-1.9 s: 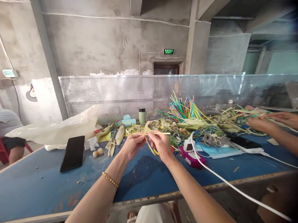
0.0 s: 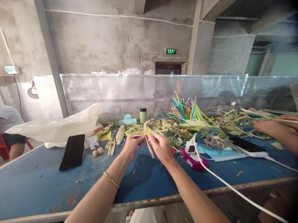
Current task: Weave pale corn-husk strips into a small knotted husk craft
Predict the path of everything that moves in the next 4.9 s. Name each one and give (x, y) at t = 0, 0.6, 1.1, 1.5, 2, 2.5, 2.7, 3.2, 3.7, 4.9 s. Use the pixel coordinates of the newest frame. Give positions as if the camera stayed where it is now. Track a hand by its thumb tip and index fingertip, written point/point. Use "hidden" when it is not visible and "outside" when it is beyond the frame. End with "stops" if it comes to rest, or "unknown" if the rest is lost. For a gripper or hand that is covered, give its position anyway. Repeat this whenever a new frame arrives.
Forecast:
knotted pale corn-husk strip: (146, 134) (149, 141) (149, 141) (146, 137) (143, 133) (142, 139) (144, 139) (148, 136) (147, 136) (143, 134)
left hand: (149, 136)/(147, 137) (148, 145)/(151, 143) (152, 144)/(151, 145) (148, 138)/(146, 140) (146, 134)/(145, 134) (143, 140)/(144, 142) (144, 141)/(142, 144) (148, 134)/(149, 138) (150, 137)/(148, 139) (145, 137)/(144, 138)
right hand: (149, 134)/(149, 143) (151, 136)/(151, 140) (149, 137)/(153, 141) (158, 130)/(158, 134) (147, 138)/(146, 141) (153, 133)/(154, 140) (147, 136)/(146, 139) (150, 133)/(151, 138) (146, 136)/(148, 141) (148, 136)/(148, 143)

